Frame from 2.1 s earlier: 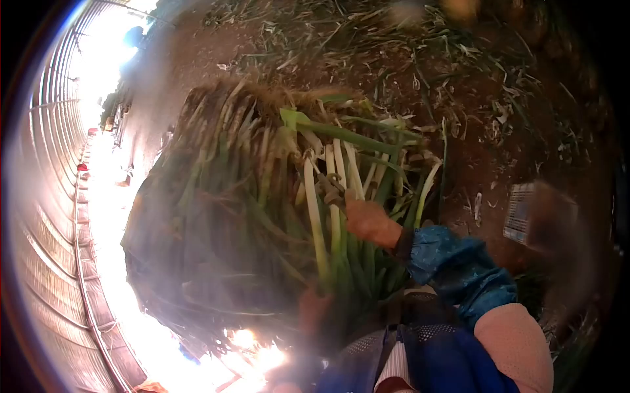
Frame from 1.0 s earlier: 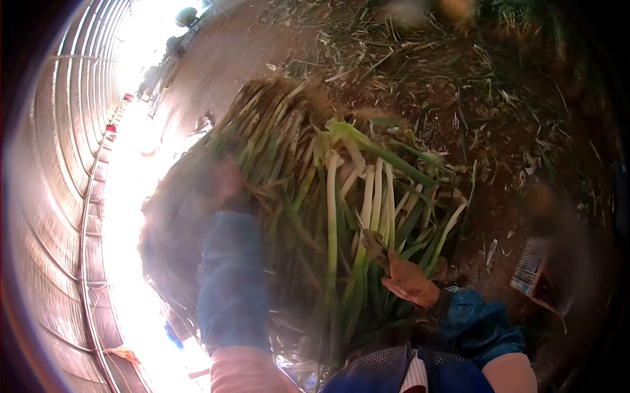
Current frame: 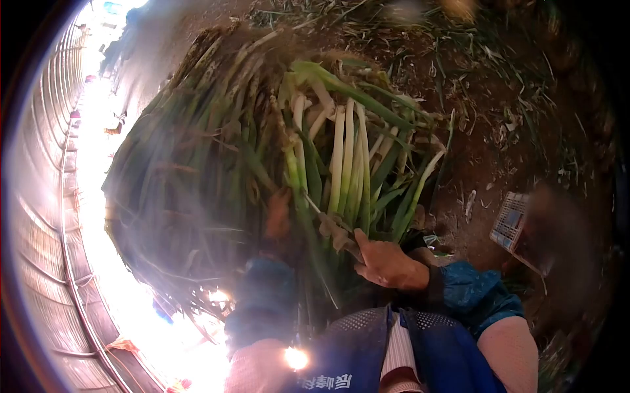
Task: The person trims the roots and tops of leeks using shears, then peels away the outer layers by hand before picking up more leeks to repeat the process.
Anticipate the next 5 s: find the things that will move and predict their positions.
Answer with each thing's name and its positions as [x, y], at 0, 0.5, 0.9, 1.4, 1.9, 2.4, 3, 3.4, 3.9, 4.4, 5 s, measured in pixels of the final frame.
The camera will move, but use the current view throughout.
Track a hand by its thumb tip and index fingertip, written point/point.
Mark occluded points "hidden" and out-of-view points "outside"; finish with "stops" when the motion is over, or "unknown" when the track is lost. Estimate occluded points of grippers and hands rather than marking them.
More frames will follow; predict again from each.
metal shears: [335, 232] [351, 201] [330, 215] [316, 211] [303, 191] [333, 185] [340, 177] [332, 190] [329, 218] [319, 231] [319, 208]
leek: [294, 185] [296, 180] [293, 178] [291, 219] [286, 213] [326, 218] [311, 203] stops
thin leek: hidden hidden hidden hidden hidden hidden [201, 135] [218, 148] [284, 213] [281, 188] [285, 209]
left hand: [289, 189]/[295, 186] [256, 168]/[250, 164] [305, 197]/[300, 186] [300, 237]/[297, 220] [302, 228]/[300, 212] [327, 244]/[320, 229] [208, 128]/[196, 125] [223, 161]/[213, 148] [291, 236]/[288, 228] [284, 195]/[278, 184] [292, 226]/[283, 210]
right hand: [360, 267]/[362, 232] [365, 240]/[370, 206] [354, 252]/[356, 219] [338, 238]/[340, 211] [333, 221]/[333, 200] [356, 216]/[359, 186] [356, 213]/[360, 183] [348, 230]/[354, 194] [351, 251]/[351, 218] [343, 264]/[345, 236] [337, 243]/[340, 207]

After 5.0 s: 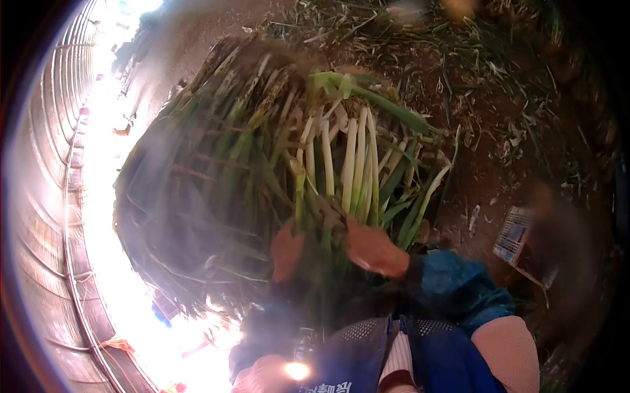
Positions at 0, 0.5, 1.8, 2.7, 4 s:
metal shears: [331, 216] [322, 184] [322, 171] [340, 186] [325, 193]
thin leek: [298, 216] [299, 214] [311, 230] [312, 199] hidden
leek: hidden hidden hidden [261, 146] [286, 210]
left hand: [304, 234]/[295, 218] [303, 233]/[292, 218] [316, 254]/[304, 245] [258, 153]/[254, 148] [296, 227]/[283, 222]
right hand: [347, 250]/[351, 216] [338, 216]/[344, 187] [341, 200]/[343, 181] [355, 220]/[359, 193] [343, 223]/[347, 196]

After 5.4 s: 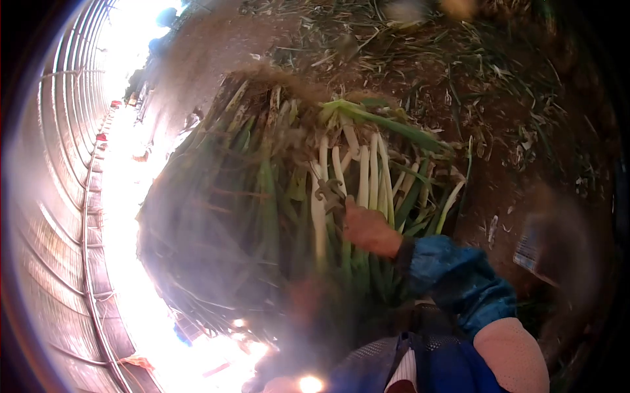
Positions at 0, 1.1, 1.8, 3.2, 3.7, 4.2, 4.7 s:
metal shears: [331, 194] [337, 246] [343, 240] [361, 209] [353, 231] [352, 242] [351, 248]
leek: hidden [299, 202] [314, 252] [355, 246] stops
left hand: [325, 287]/[317, 281] [307, 217]/[301, 210] [319, 269]/[311, 257] [249, 209]/[243, 189] [217, 229]/[202, 214] [312, 260]/[293, 234] [318, 223]/[307, 208]
right hand: [349, 229]/[350, 204] [362, 281]/[362, 251] [364, 271]/[367, 240] [379, 238]/[383, 213] [371, 267]/[374, 235] [371, 277]/[376, 245] [370, 285]/[374, 254]

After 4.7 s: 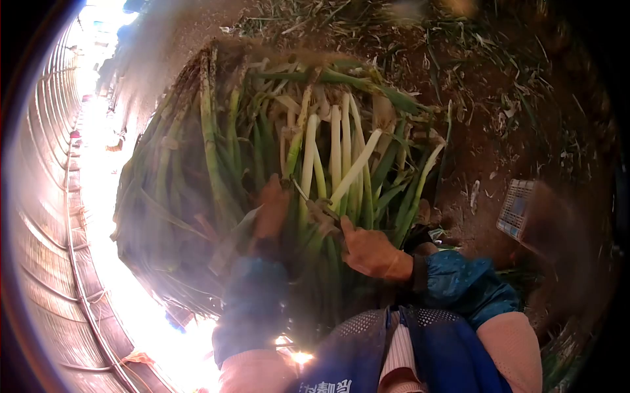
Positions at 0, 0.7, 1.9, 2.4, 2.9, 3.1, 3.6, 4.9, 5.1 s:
metal shears: [323, 215] [318, 203] [315, 181] [300, 149] [318, 163] [306, 173] [312, 193] [302, 213] [288, 174]
leek: [285, 182] [280, 180] [278, 202] [285, 219] [292, 226] [304, 226] [299, 208] hidden hidden
thick leek: [218, 185] [218, 185] [218, 185] [218, 185] [218, 185] [218, 185] [237, 178] [254, 227] [261, 231]
left hand: [288, 190]/[275, 175] [283, 192]/[273, 183] [281, 218]/[271, 204] [289, 237]/[285, 225] [297, 245]/[291, 234] [303, 256]/[293, 241] [251, 187]/[238, 177] [280, 240]/[287, 217] [280, 242]/[285, 220]
right hand: [346, 254]/[349, 220] [340, 241]/[344, 209] [337, 217]/[339, 184] [319, 177]/[322, 151] [339, 191]/[340, 162] [332, 205]/[335, 174] [341, 227]/[339, 194] [336, 244]/[331, 208] [320, 202]/[316, 174]

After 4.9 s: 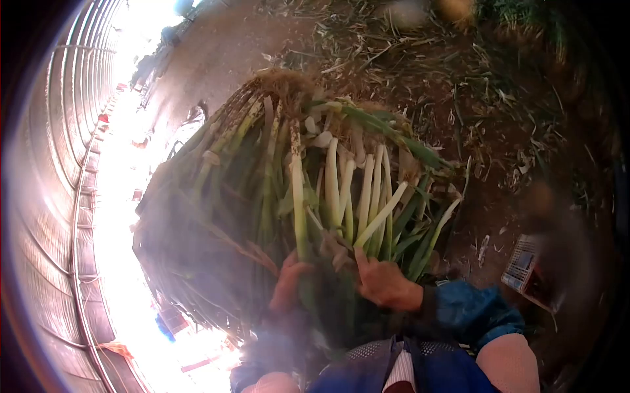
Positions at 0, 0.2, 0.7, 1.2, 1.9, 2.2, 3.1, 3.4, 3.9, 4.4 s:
metal shears: [335, 247] [327, 211] [324, 180] [347, 228] [337, 236] [331, 231] [335, 232] [340, 207] [340, 184] [362, 202]
thick leek: [303, 251] [308, 255] [309, 258] [327, 260] [361, 236] stops
thin leek: hidden hidden hidden [278, 177] [285, 190] [293, 203] [296, 214] [302, 231] [312, 247] [326, 259]
left hand: [313, 268]/[321, 249] [310, 270]/[317, 251] [310, 276]/[314, 258] [322, 292]/[320, 277] [283, 198]/[278, 196] [287, 213]/[280, 209] [291, 228]/[286, 225] [294, 246]/[291, 244] [305, 262]/[300, 259] [311, 284]/[310, 277]
right hand: [360, 278]/[361, 246] [351, 240]/[351, 214] [340, 206]/[343, 185] [370, 258]/[370, 230] [360, 271]/[363, 244] [354, 265]/[356, 237] [356, 267]/[361, 238] [358, 240]/[363, 213] [354, 213]/[357, 188] [375, 235]/[380, 212]

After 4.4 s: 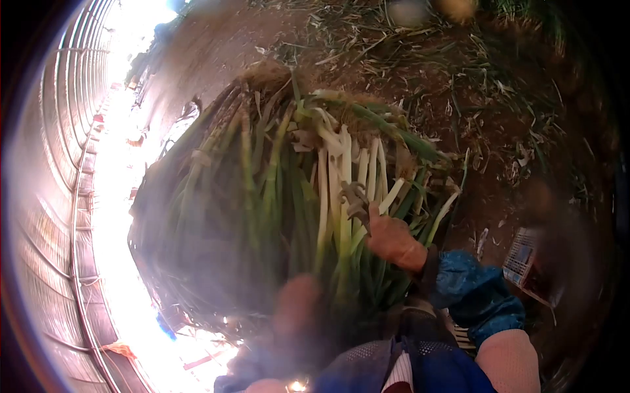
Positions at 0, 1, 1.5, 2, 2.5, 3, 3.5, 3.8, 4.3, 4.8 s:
metal shears: [355, 200] [325, 227] [337, 205] [329, 183] [352, 183] [336, 228] [310, 252] [309, 214] [297, 228] [287, 204]
thin leek: [319, 260] [322, 243] stops
leek: [269, 192] [293, 198] [290, 219] [293, 241] [308, 250] [292, 223] stops
leek: [250, 196] [250, 196] [250, 196] [250, 196] [250, 196] [263, 211] [274, 212] [278, 211] [260, 227] [261, 238]
left hand: [305, 285]/[304, 277] [297, 206]/[286, 196] [291, 235]/[283, 228] [299, 262]/[286, 251] [308, 270]/[300, 256] [274, 220]/[268, 214] [284, 218]/[268, 213] [290, 217]/[274, 215] [277, 227]/[270, 228] [278, 246]/[272, 243]
right hand: [370, 234]/[375, 210] [348, 261]/[351, 232] [357, 241]/[359, 212] [348, 214]/[350, 190] [361, 217]/[369, 194] [355, 266]/[359, 238] [337, 286]/[339, 255] [332, 247]/[335, 225] [319, 268]/[323, 231] [314, 237]/[316, 214]

